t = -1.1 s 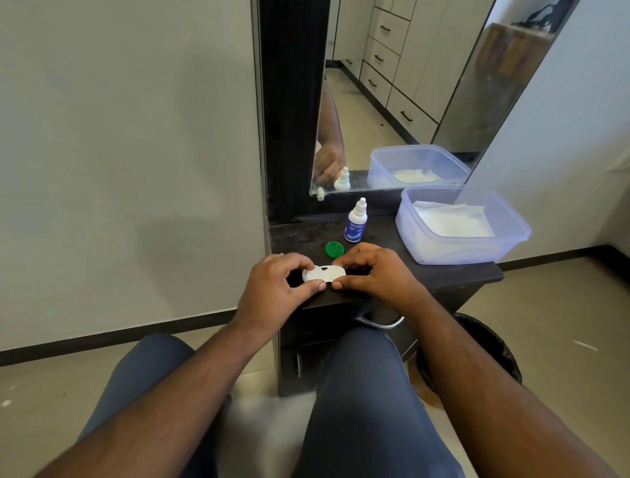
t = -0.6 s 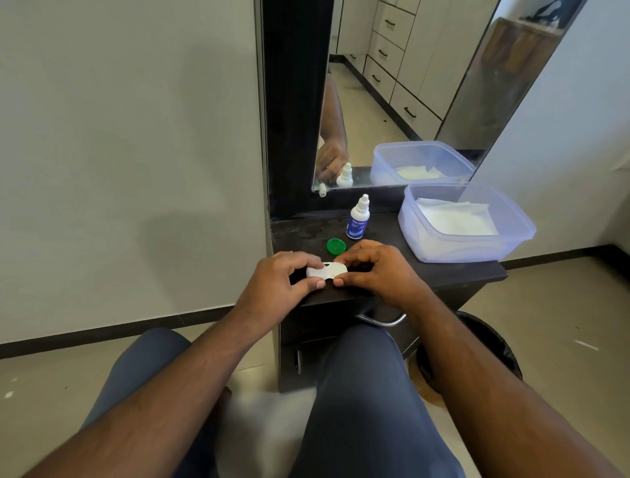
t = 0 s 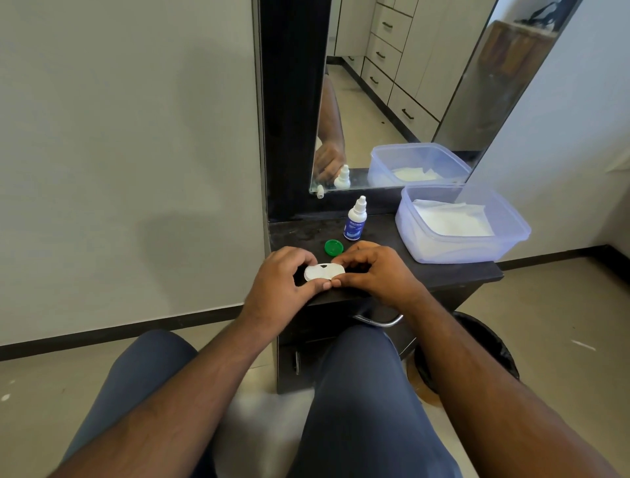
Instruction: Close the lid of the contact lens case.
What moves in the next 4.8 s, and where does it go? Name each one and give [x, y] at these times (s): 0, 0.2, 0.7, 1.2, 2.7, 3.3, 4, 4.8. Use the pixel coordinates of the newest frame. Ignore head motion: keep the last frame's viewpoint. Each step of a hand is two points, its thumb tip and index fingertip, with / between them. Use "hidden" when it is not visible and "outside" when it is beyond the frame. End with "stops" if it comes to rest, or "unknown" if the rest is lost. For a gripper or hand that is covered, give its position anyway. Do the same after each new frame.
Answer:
green lens case cap: [334, 247] [334, 247] [334, 247] [334, 247] [340, 263] [336, 271] stops
right hand: [334, 281]/[331, 261] [333, 281]/[330, 261] [334, 281]/[330, 262] [354, 255]/[339, 240] [344, 279]/[339, 254] [340, 282]/[335, 258] [337, 285]/[330, 252] [335, 278]/[329, 258]

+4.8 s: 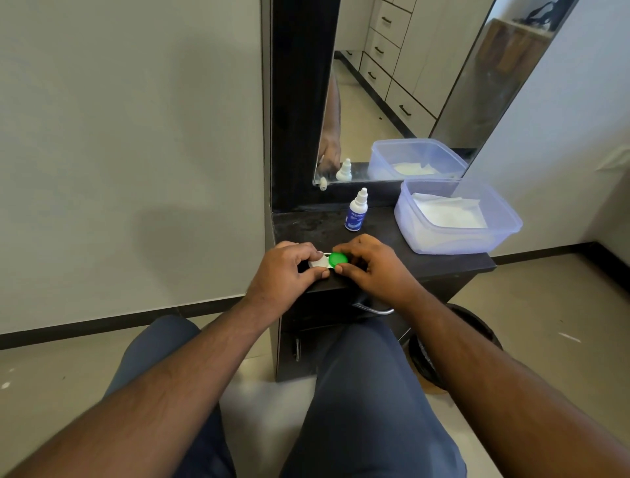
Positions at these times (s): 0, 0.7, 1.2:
left hand: [327, 271]/[324, 251] [328, 272]/[324, 252] [280, 266]/[270, 233]
right hand: [336, 267]/[331, 248] [335, 268]/[335, 245] [305, 264]/[305, 213]

